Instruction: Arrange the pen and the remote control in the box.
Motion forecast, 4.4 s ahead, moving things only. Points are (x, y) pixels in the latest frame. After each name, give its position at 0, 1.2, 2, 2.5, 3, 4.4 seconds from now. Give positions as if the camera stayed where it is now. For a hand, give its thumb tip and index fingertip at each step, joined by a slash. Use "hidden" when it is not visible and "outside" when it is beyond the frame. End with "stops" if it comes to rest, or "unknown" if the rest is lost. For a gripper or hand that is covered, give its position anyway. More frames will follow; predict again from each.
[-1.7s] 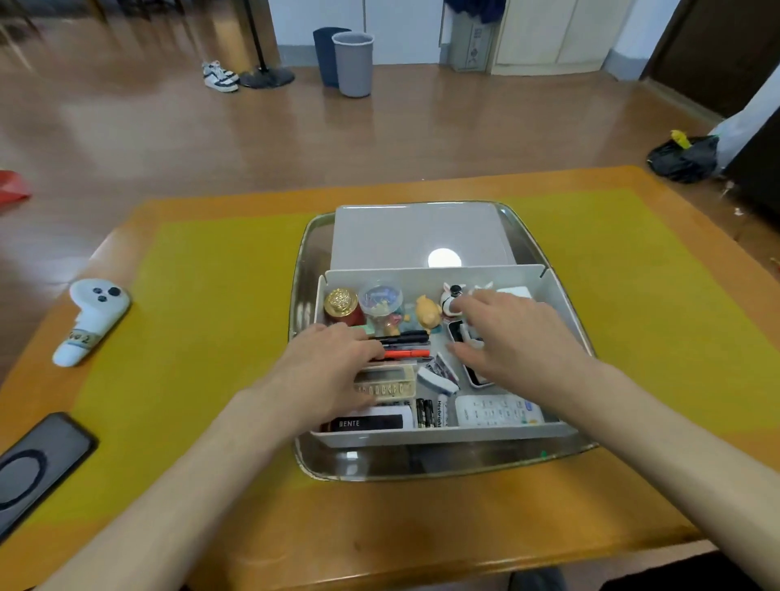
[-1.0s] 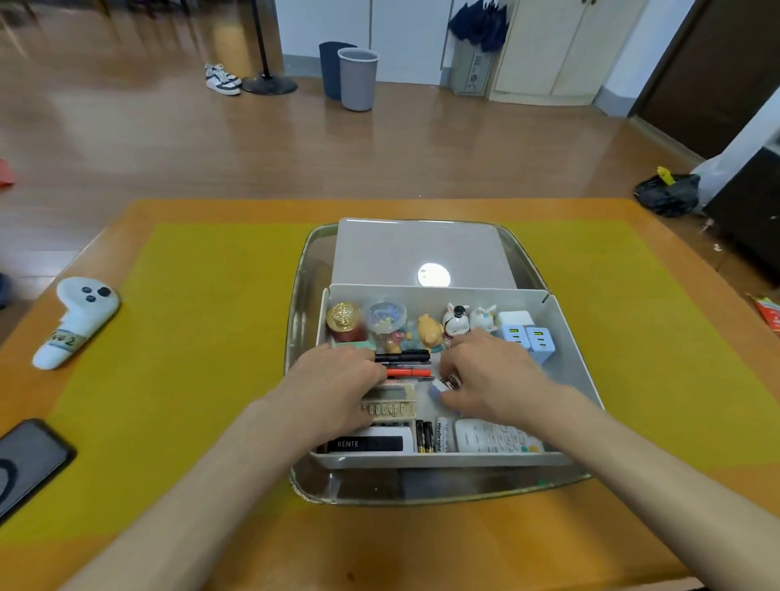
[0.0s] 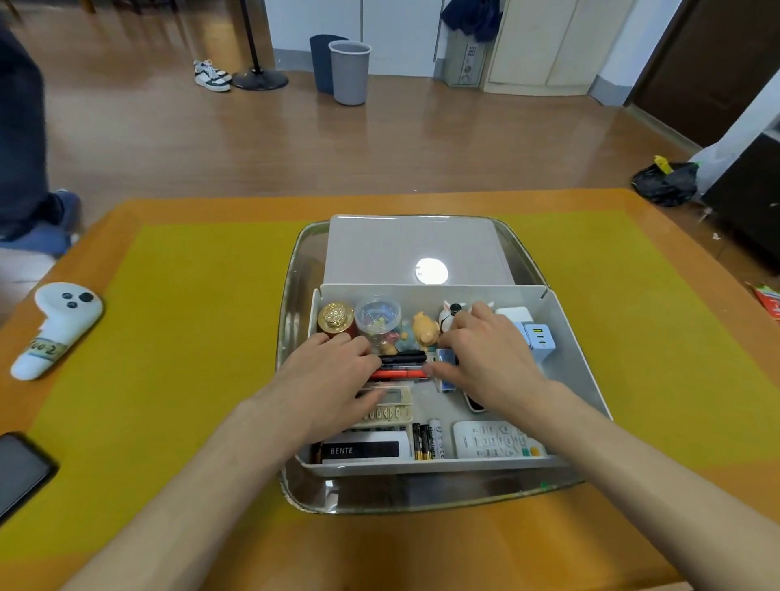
beige remote control: (385, 406) (468, 392) (497, 434) (517, 438) hidden (505, 434)
black and white BENTE stapler: (363, 447) (363, 447) (363, 447) (363, 447) (367, 448) (440, 400)
pale pink pen: hidden (392, 426) (411, 423) (401, 419) (384, 405) (385, 418)
left hand: (396, 384)/(390, 357) (375, 425)/(386, 406) (391, 417)/(386, 396) (373, 406)/(375, 403) (363, 393)/(358, 391) (341, 401)/(354, 405)
right hand: (420, 359)/(444, 348) (496, 421)/(487, 383) (487, 424)/(465, 404) (509, 425)/(487, 418) (391, 447)/(396, 428) (449, 386)/(460, 381)

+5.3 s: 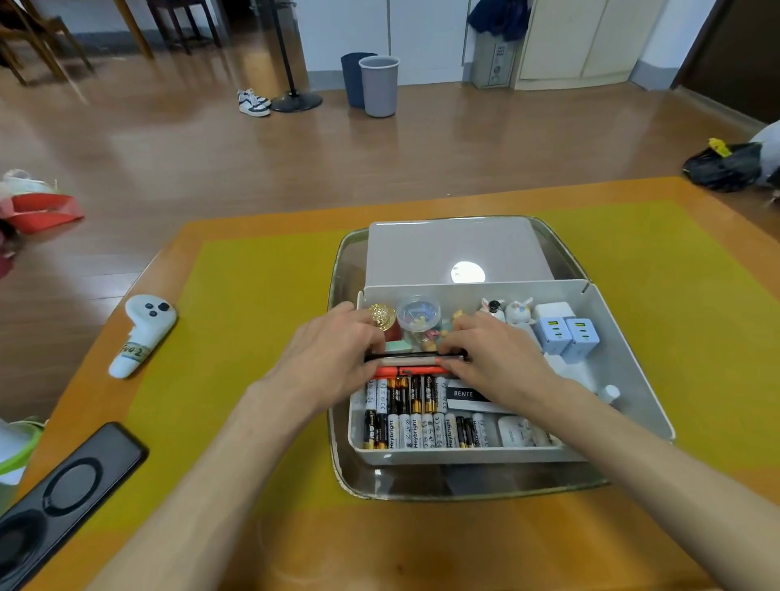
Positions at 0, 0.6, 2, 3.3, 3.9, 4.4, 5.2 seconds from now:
black and white BENTE stapler: (475, 396) (475, 396) (480, 405) (585, 349) (580, 365) hidden hidden
pale pink pen: (412, 361) (440, 376) stops
blue patterned eraser: (491, 360) (491, 360) (491, 360) (486, 370) (479, 380) (474, 404) (468, 403)
left hand: (388, 353)/(387, 344) (358, 356)/(346, 372) (469, 415)/(477, 389) (496, 388)/(488, 346) (479, 395)/(488, 353) (440, 398)/(501, 381) (470, 409)/(461, 397)
right hand: (435, 355)/(435, 348) (627, 372)/(619, 366) (537, 404)/(503, 316) (601, 312)/(606, 330) (586, 341)/(580, 318) (537, 363)/(526, 347) (548, 405)/(508, 336)

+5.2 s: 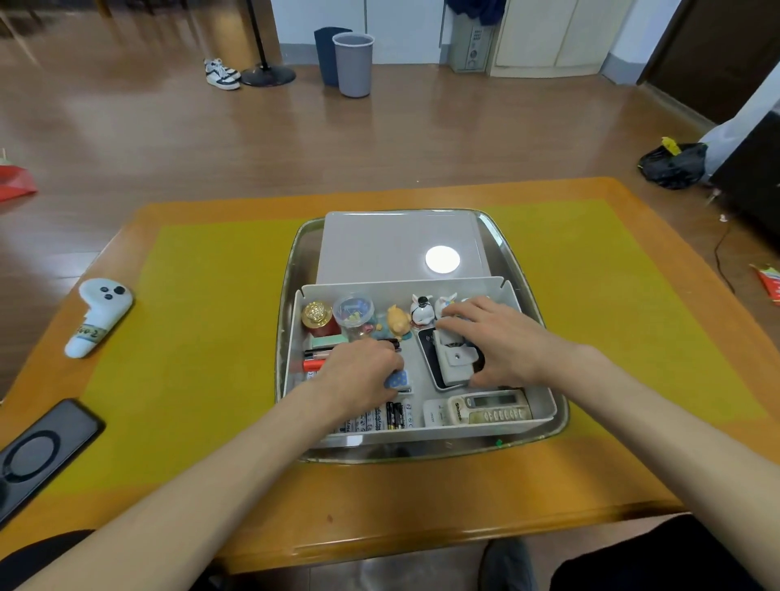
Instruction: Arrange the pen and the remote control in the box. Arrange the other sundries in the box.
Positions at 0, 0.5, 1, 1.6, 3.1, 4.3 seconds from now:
clear round tub of pins: (353, 313) (353, 313) (353, 313) (363, 318) (326, 295) (308, 305)
black remote with white rim: (435, 359) (452, 354) (447, 356) (451, 377) hidden hidden
white plug adapter: (458, 362) (432, 368) (425, 381) (425, 381) hidden hidden
small grey charger: (446, 336) (426, 335) (411, 347) (410, 345) (436, 331) hidden
left hand: (400, 385)/(394, 375) (338, 353)/(340, 352) (332, 293)/(333, 281) (351, 331)/(368, 294) (342, 319)/(340, 262) (328, 337)/(321, 288)
right hand: (465, 382)/(436, 322) (429, 365)/(421, 316) (465, 269)/(458, 256) (406, 338)/(434, 345) (394, 389)/(390, 366) (392, 360)/(418, 362)

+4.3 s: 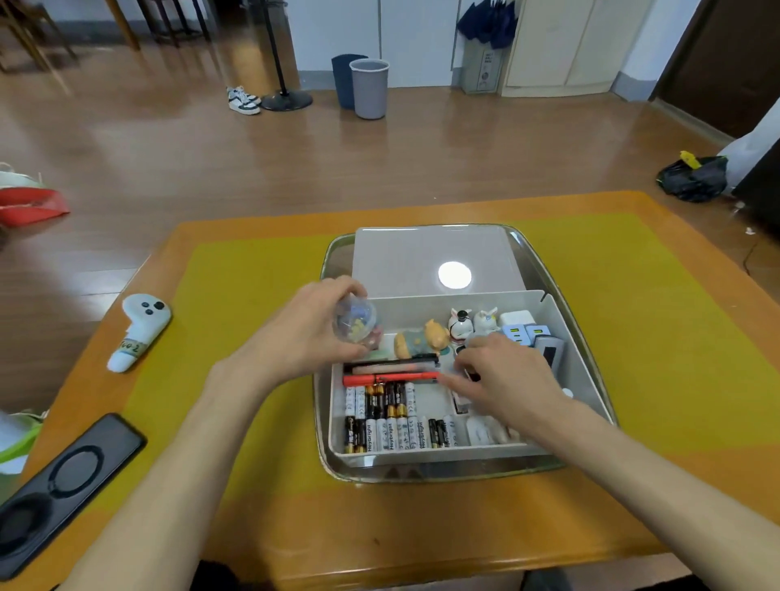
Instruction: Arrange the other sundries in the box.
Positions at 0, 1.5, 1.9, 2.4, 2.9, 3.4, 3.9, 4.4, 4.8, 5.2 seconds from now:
clear round tub of pins: (355, 319) (357, 308) (351, 306) (377, 324) (398, 334) (400, 338) (408, 347) (422, 335) (474, 335) (470, 358)
green and white eraser: hidden (432, 349) (408, 357) (446, 368) (438, 393) stops
left hand: (376, 351)/(366, 302) (376, 331)/(363, 281) (367, 329)/(357, 277) (391, 345)/(391, 294) (416, 353)/(412, 303) (420, 356)/(416, 307) (430, 368)/(420, 316) (444, 368)/(428, 307) (417, 382)/(413, 338) (390, 373)/(395, 361)
right hand: (437, 375)/(462, 377) (412, 350)/(425, 349) (401, 368)/(401, 349) (426, 364)/(436, 354) (431, 375)/(430, 366) (433, 388)/(433, 382) (464, 410)/(449, 371) (443, 346)/(440, 338) (474, 330)/(475, 316) (474, 343)/(464, 344)

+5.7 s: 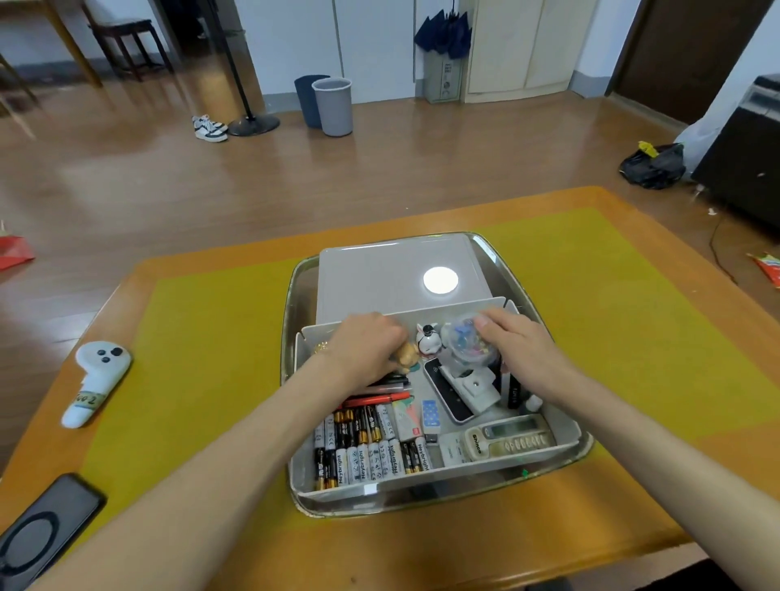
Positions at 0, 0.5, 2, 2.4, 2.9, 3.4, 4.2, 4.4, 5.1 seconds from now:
clear round tub of pins: (469, 341) (464, 348) (505, 366) (512, 364) (525, 355) (526, 354) (550, 356) stops
orange and teal figurine: (405, 353) (387, 361) hidden hidden hidden (371, 361) stops
white animal figurine: (452, 332) (452, 332) (452, 332) (452, 332) (453, 339) (441, 342) (434, 332) stops
black remote with white rim: (448, 391) (448, 391) (448, 391) (448, 391) (448, 391) (448, 391) (459, 404) (446, 401) (438, 405)
white plug adapter: (477, 389) (477, 389) (477, 389) (477, 389) (477, 389) (477, 389) (477, 389) (466, 401) (458, 406)
left hand: (402, 359)/(398, 343) (370, 359)/(382, 347) (416, 344)/(409, 332) (425, 336)/(420, 322) (439, 333)/(447, 333) (436, 332)/(446, 333) (448, 378)/(474, 366) (441, 370)/(465, 373) (426, 387)/(462, 382)
right hand: (479, 315)/(471, 337) (472, 325)/(457, 337) (508, 340)/(496, 350) (524, 336)/(508, 349) (541, 329)/(522, 347) (537, 330)/(517, 344) (559, 330)/(538, 348) (556, 331)/(535, 346) (552, 330)/(534, 345)

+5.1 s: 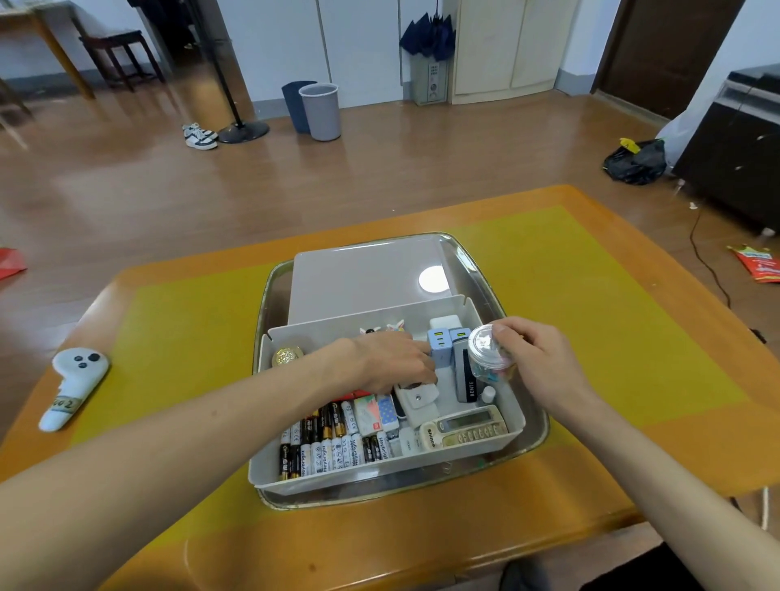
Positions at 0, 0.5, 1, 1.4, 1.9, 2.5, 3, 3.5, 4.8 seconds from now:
black and white BENTE stapler: (466, 370) (466, 370) (467, 367) (463, 356) (429, 357) (427, 354) (425, 353) (435, 343) (411, 373)
clear round tub of pins: (490, 352) (470, 338) (507, 329) (523, 334) (472, 346) (456, 383) (460, 377) (454, 387) (454, 387)
left hand: (388, 383)/(424, 378) (383, 367)/(421, 375) (451, 350)/(456, 331) (453, 350)/(449, 335) (423, 350)/(423, 337) (427, 347)/(426, 338) (428, 324)/(430, 330) (419, 344)/(413, 318) (408, 422)/(396, 350)
right hand: (497, 324)/(482, 339) (480, 312)/(465, 326) (522, 309)/(501, 314) (535, 314)/(512, 307) (452, 365)/(460, 320) (453, 391)/(461, 372) (466, 356)/(459, 351) (444, 322)/(441, 316) (406, 344)/(420, 348)

